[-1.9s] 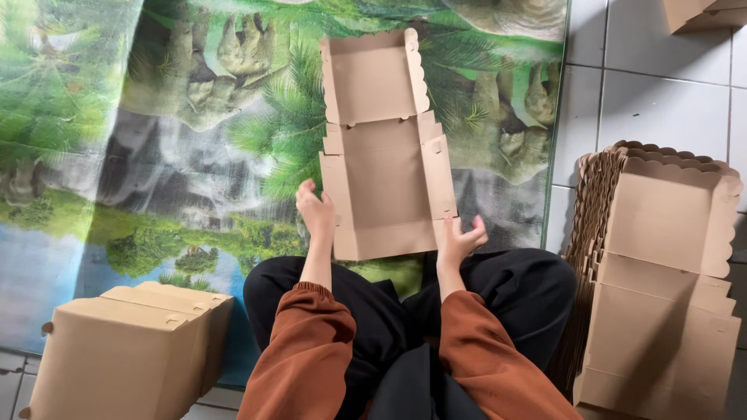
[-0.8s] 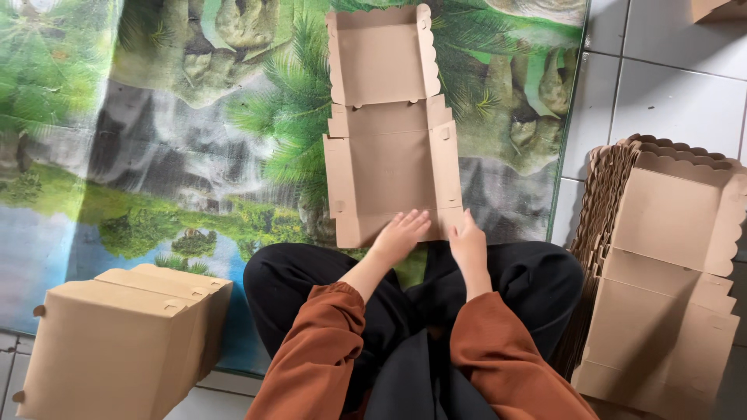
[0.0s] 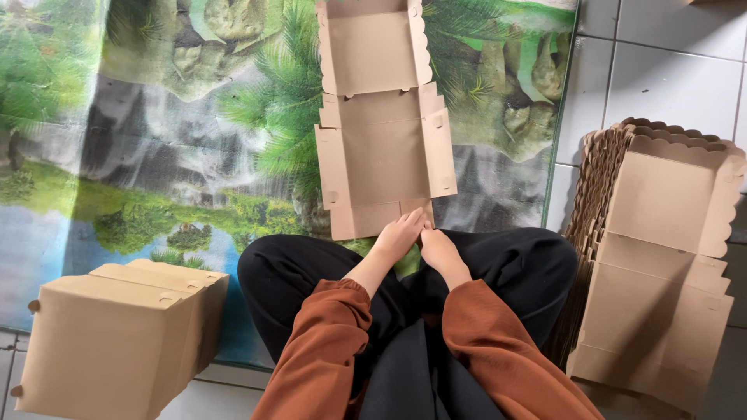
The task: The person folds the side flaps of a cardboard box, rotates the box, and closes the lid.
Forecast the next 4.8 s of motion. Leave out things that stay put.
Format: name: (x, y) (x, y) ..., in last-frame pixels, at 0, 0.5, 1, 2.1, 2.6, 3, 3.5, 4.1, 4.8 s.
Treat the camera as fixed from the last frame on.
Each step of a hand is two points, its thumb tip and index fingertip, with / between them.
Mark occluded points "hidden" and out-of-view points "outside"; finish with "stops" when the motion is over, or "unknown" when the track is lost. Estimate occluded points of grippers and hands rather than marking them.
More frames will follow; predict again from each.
left hand: (413, 229)/(422, 218) (413, 226)/(424, 205) (415, 232)/(429, 206) (406, 235)/(424, 222) (362, 237)/(348, 213) (371, 252)/(370, 226) (365, 255)/(364, 236) (369, 256)/(365, 240) (363, 250)/(358, 229)
right hand: (426, 244)/(422, 236) (445, 224)/(428, 202) (445, 222)/(433, 206) (436, 251)/(431, 223) (422, 235)/(412, 222) (413, 241)/(401, 230) (366, 251)/(355, 233) (354, 228)/(351, 216) (373, 249)/(372, 252)

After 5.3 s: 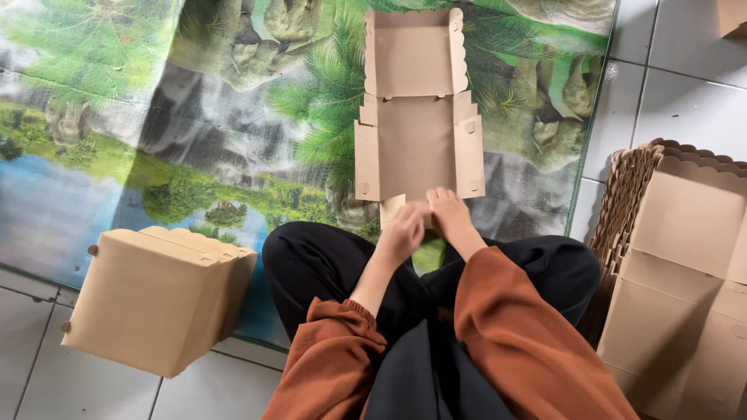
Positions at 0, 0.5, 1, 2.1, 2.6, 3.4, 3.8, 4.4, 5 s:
left hand: (422, 221)/(433, 210) (430, 229)/(430, 220) (402, 203)/(398, 200) (422, 215)/(428, 206) (420, 234)/(426, 211) (422, 231)/(428, 209) (409, 236)/(417, 216) (401, 242)/(415, 218) (397, 245)/(412, 218)
right hand: (436, 209)/(432, 204) (439, 217)/(432, 201) (448, 211)/(440, 208) (465, 200)/(484, 177) (438, 224)/(431, 206) (446, 233)/(441, 197) (474, 213)/(472, 178) (453, 215)/(447, 193) (424, 235)/(416, 213)

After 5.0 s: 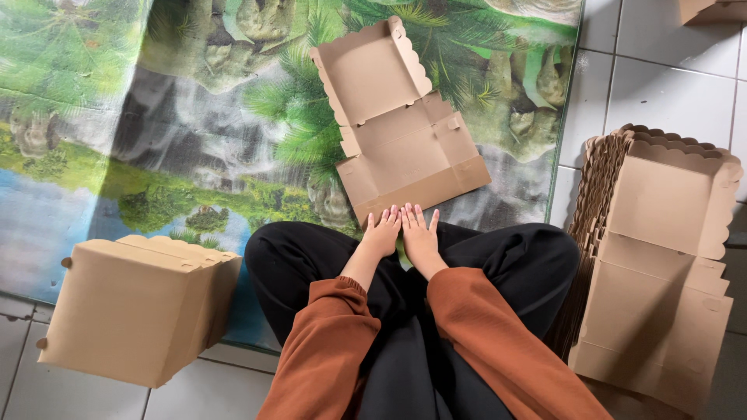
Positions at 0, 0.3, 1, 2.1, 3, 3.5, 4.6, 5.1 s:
brown cardboard box with scalloped lid: (393, 127) (392, 128) (392, 127) (384, 129) (387, 131) (379, 148) (360, 169) (357, 167)
left hand: (385, 242)/(399, 214) (387, 244)/(399, 214) (379, 222)/(372, 216) (400, 237)/(401, 233) (428, 238)/(409, 218) (382, 228)/(384, 202) (375, 237)/(378, 217) (384, 219)/(391, 215)
right hand: (411, 230)/(402, 209) (413, 234)/(403, 210) (409, 213)/(423, 203) (414, 217)/(438, 202) (450, 208)/(479, 183) (477, 208)/(472, 163) (424, 227)/(403, 212) (416, 214)/(412, 210)

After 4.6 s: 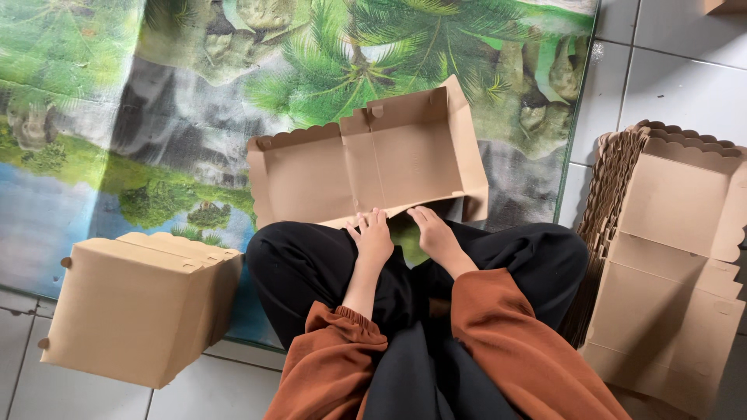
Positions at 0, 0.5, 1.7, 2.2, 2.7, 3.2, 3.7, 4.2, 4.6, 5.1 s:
brown cardboard box with scalloped lid: (364, 166) (361, 164) (380, 157) stops
left hand: (379, 235)/(382, 215) (388, 216)/(395, 213) (411, 219)/(422, 198) (409, 222)/(421, 198) (406, 228)/(420, 198) (403, 234)/(419, 201) (403, 228)/(417, 201) (404, 226)/(409, 204) (405, 226)/(409, 204) (399, 233)/(409, 200)
right hand: (429, 226)/(407, 211) (421, 212)/(417, 209) (432, 219)/(420, 193) (435, 226)/(425, 198) (468, 208)/(463, 179) (464, 208)/(466, 178) (442, 223)/(438, 192) (422, 220)/(412, 201) (421, 214)/(411, 191) (447, 195)/(438, 160)

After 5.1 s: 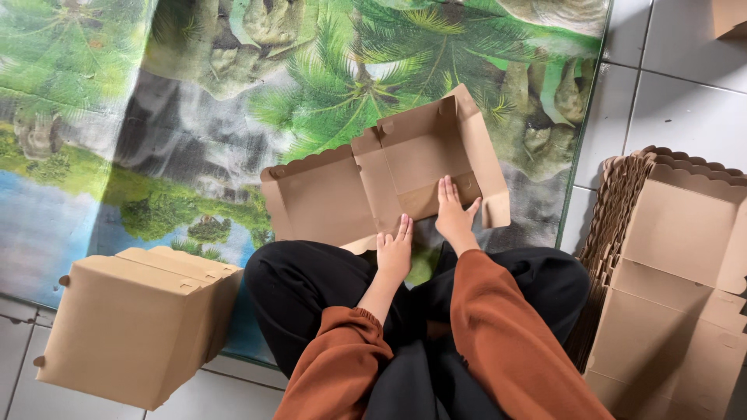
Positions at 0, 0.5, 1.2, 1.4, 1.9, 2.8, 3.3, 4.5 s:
brown cardboard box with scalloped lid: (383, 173) (406, 168) (405, 170) (405, 168) (404, 167) (443, 152) (453, 153) (450, 147)
left hand: (399, 253)/(410, 220) (411, 233)/(423, 220) (381, 245)/(388, 227) (384, 246)/(389, 224) (395, 241)/(399, 224) (378, 244)/(385, 224) (370, 252)/(357, 225) (376, 244)/(371, 219)
right hand: (449, 217)/(440, 181) (484, 210)/(481, 177) (427, 243)/(406, 218) (420, 242)/(403, 213) (420, 248)/(401, 219) (456, 226)/(443, 193) (428, 240)/(415, 236) (412, 238)/(389, 214)

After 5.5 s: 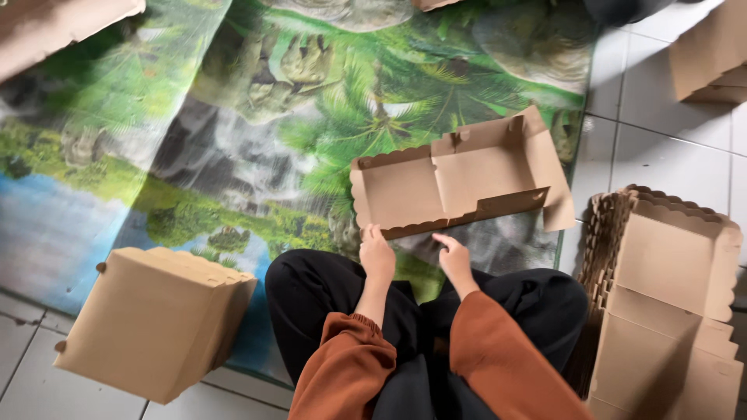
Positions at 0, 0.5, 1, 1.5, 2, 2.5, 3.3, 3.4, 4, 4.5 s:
brown cardboard box with scalloped lid: (459, 177) (446, 181) (400, 164) (399, 164) (397, 162) (398, 162) (403, 164) (411, 162) (420, 162) (422, 165)
left hand: (378, 244)/(377, 227) (395, 270)/(403, 267) (429, 275)/(428, 250) (412, 280)/(426, 258) (417, 274)/(431, 257) (418, 274)/(433, 258) (382, 252)/(364, 244) (392, 252)/(381, 241) (418, 260)/(418, 250) (416, 263)/(422, 259)
right hand: (446, 250)/(432, 234) (408, 249)/(436, 235) (455, 223)/(455, 212) (449, 271)/(447, 251) (451, 276)/(444, 255) (449, 274)/(442, 255) (444, 278)/(426, 265) (440, 272)/(428, 256) (424, 266)/(428, 265) (434, 266)/(444, 260)

